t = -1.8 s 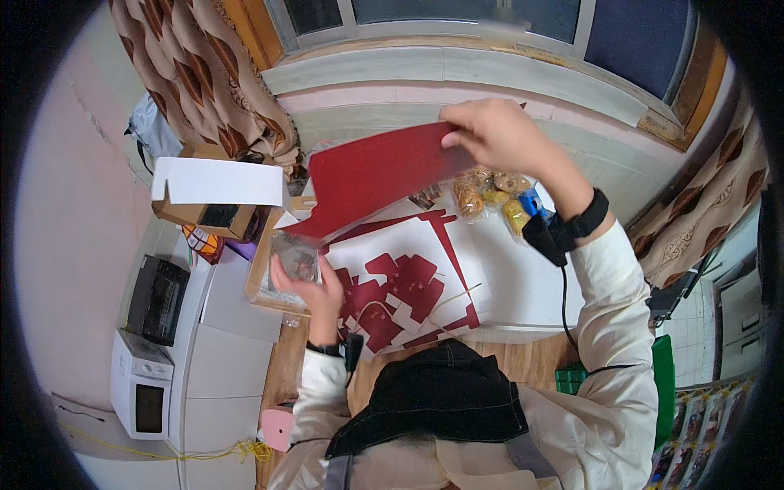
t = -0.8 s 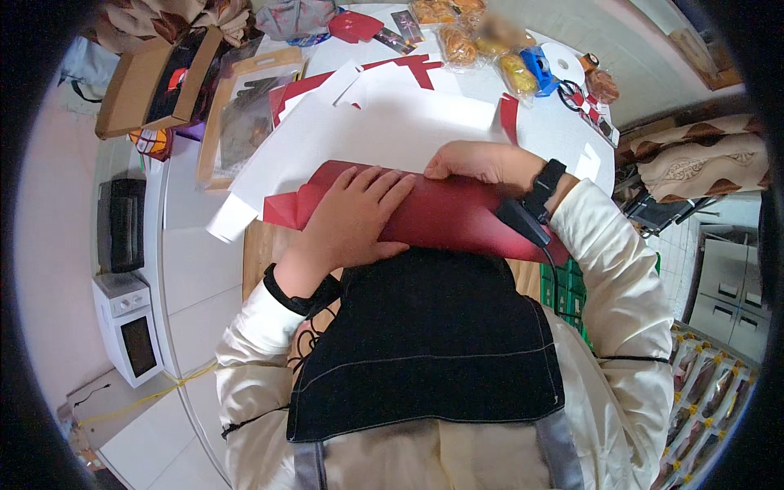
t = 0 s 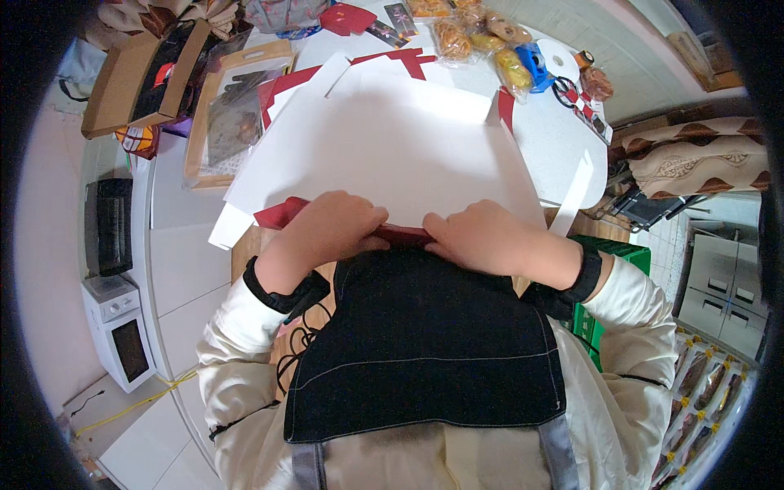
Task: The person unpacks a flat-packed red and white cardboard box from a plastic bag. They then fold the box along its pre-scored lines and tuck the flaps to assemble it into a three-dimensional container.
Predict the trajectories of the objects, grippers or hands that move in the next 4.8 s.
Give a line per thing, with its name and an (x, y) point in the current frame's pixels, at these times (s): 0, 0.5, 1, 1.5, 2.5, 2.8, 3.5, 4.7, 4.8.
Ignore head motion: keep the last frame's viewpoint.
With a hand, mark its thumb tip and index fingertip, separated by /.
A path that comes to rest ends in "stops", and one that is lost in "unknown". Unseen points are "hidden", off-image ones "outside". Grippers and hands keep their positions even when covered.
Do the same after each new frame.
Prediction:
large red and white cardboard box: (392, 157) (391, 161) (391, 161) (395, 164) (387, 158) (382, 142) (478, 185) (418, 184) (417, 184)
left hand: (379, 246)/(372, 225) (359, 247)/(347, 230) (359, 245)/(352, 232) (368, 252)/(366, 243) (182, 278)/(158, 277) (260, 235)/(220, 217) (385, 168)/(364, 80) (304, 269)/(312, 213) (311, 263)/(313, 204)
right hand: (433, 252)/(443, 230) (435, 255)/(453, 229) (438, 252)/(458, 231) (433, 256)/(465, 246) (518, 253)/(509, 222) (535, 234)/(514, 180) (560, 259)/(556, 247) (567, 312)/(523, 270) (567, 303)/(524, 267)

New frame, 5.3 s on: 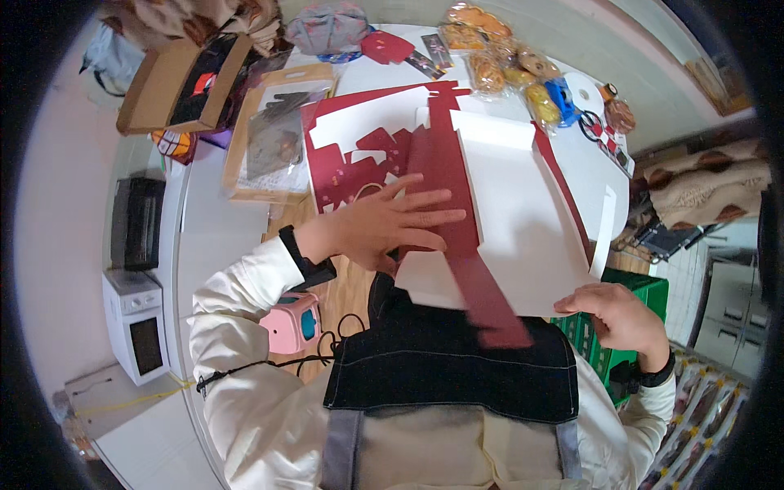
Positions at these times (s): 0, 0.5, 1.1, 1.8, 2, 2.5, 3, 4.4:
large red and white cardboard box: (496, 220) (493, 208) (467, 217) (483, 216) (508, 222) (511, 220) (505, 214) (493, 201)
left hand: (381, 260)/(448, 245) (414, 250)/(445, 185) (416, 286)/(421, 220) (426, 282)/(451, 227) (437, 272)/(470, 262) (418, 259)/(447, 246) (427, 245)/(435, 228) (428, 250)/(445, 242)
right hand: (589, 328)/(563, 312) (483, 199)/(480, 237) (431, 283)/(439, 287) (541, 333)/(527, 312) (540, 329)/(538, 310) (674, 262)/(660, 242) (607, 245)/(594, 238) (567, 236)/(565, 230)

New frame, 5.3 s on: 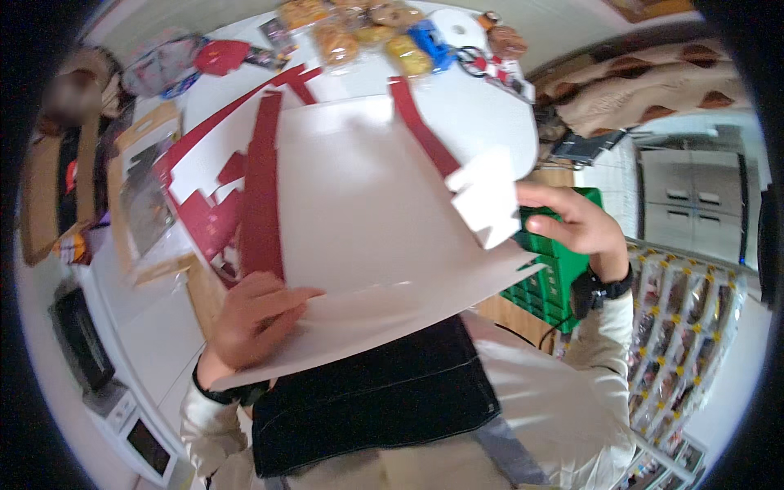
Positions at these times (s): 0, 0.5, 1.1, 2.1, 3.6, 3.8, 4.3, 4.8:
large red and white cardboard box: (374, 227) (355, 226) (350, 225) (366, 189) (368, 180) (366, 183) (370, 173) (349, 184)
left hand: (297, 310)/(314, 292) (304, 306)/(320, 289) (382, 306)/(375, 296) (331, 272)/(318, 270) (388, 292)/(445, 251) (392, 285)/(446, 254) (412, 248)/(434, 228) (431, 257)/(433, 239)
right hand: (525, 224)/(497, 190) (455, 244)/(432, 246) (473, 240)/(435, 242) (475, 253)/(476, 208) (468, 215)/(447, 205) (468, 213)/(449, 203) (507, 214)/(463, 190) (431, 210)/(421, 193)

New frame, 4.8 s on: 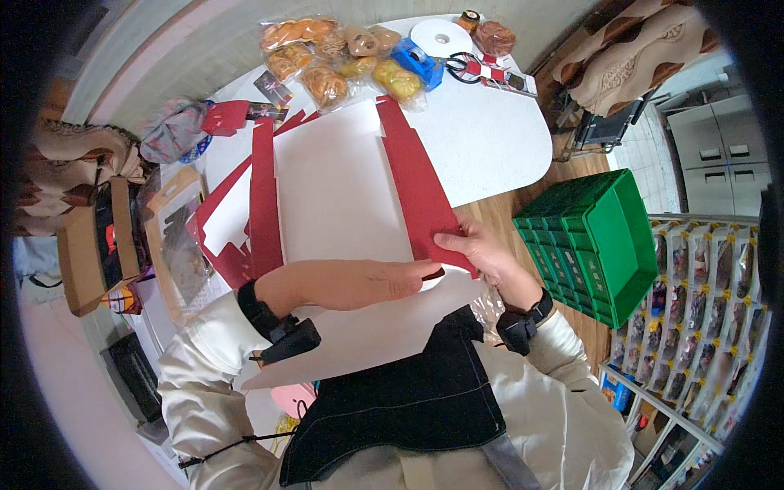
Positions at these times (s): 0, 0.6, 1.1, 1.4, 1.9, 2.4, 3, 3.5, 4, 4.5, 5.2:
large red and white cardboard box: (349, 227) (355, 250) (333, 249) (307, 152) (269, 155) (282, 152) (332, 231) (331, 193) (371, 187) (382, 166) (357, 183)
left hand: (422, 290)/(436, 268) (223, 315)/(196, 280) (259, 294)/(224, 277) (207, 271)/(204, 233) (133, 282)/(142, 230) (146, 306)/(156, 256) (261, 279)/(223, 183) (220, 216)/(186, 128) (293, 229)/(273, 158) (353, 186)/(321, 117) (251, 311)/(253, 259)
right hand: (437, 237)/(429, 219) (462, 253)/(452, 226) (545, 190)/(508, 168) (586, 169)/(574, 119) (433, 192)/(513, 6) (438, 127)/(445, 97) (313, 136)/(339, 142) (332, 56)/(373, 67) (388, 89)/(425, 106) (388, 193)/(319, 112) (566, 152)/(658, 54)

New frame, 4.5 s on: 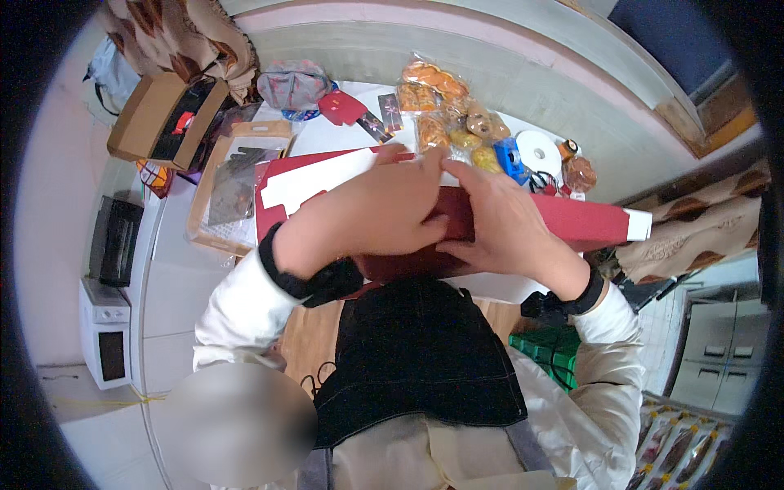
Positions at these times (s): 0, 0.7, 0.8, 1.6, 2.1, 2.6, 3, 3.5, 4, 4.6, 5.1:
large red and white cardboard box: (459, 227) (437, 227) (455, 188) (472, 164) (483, 176) (471, 168) (473, 214) (472, 303) (466, 290) (470, 294) (457, 277)
left hand: (432, 228)/(441, 167) (276, 264)/(302, 229) (268, 273)/(296, 232) (233, 258)/(248, 202) (222, 255)/(233, 205) (228, 243)/(250, 194) (244, 270)/(252, 216) (311, 355)/(326, 298) (315, 329)/(316, 301) (316, 337)/(305, 309) (271, 324)/(262, 280)
right hand: (450, 247)/(445, 164) (583, 281)/(678, 237) (610, 244)/(695, 213) (568, 176)/(668, 116) (647, 166)/(616, 136) (637, 171)/(603, 119) (603, 320)/(613, 229) (642, 319)/(619, 298) (624, 307)/(597, 280) (621, 297)/(601, 287) (627, 308)/(605, 246)

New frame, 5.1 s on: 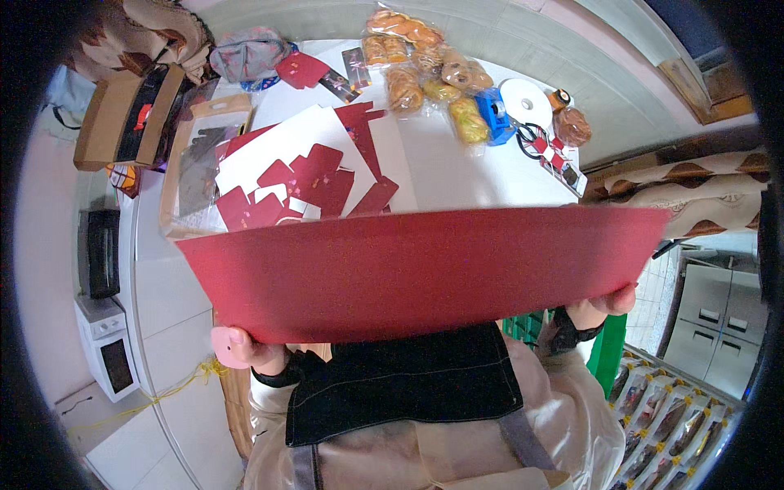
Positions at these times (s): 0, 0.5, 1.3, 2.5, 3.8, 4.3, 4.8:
large red and white cardboard box: (423, 269) (436, 217) (438, 212) (349, 158) (351, 148) stops
left hand: (239, 330)/(225, 282) (223, 249)/(259, 225) (217, 279)/(225, 232) (309, 252)/(301, 242) (339, 237)/(336, 234) (340, 222)/(335, 228) (342, 224)/(335, 227)
right hand: (628, 300)/(605, 223) (612, 279)/(595, 213) (583, 236)/(566, 224) (433, 231)/(426, 227) (400, 220)/(382, 195) (407, 216)/(390, 202) (407, 214)/(391, 199)

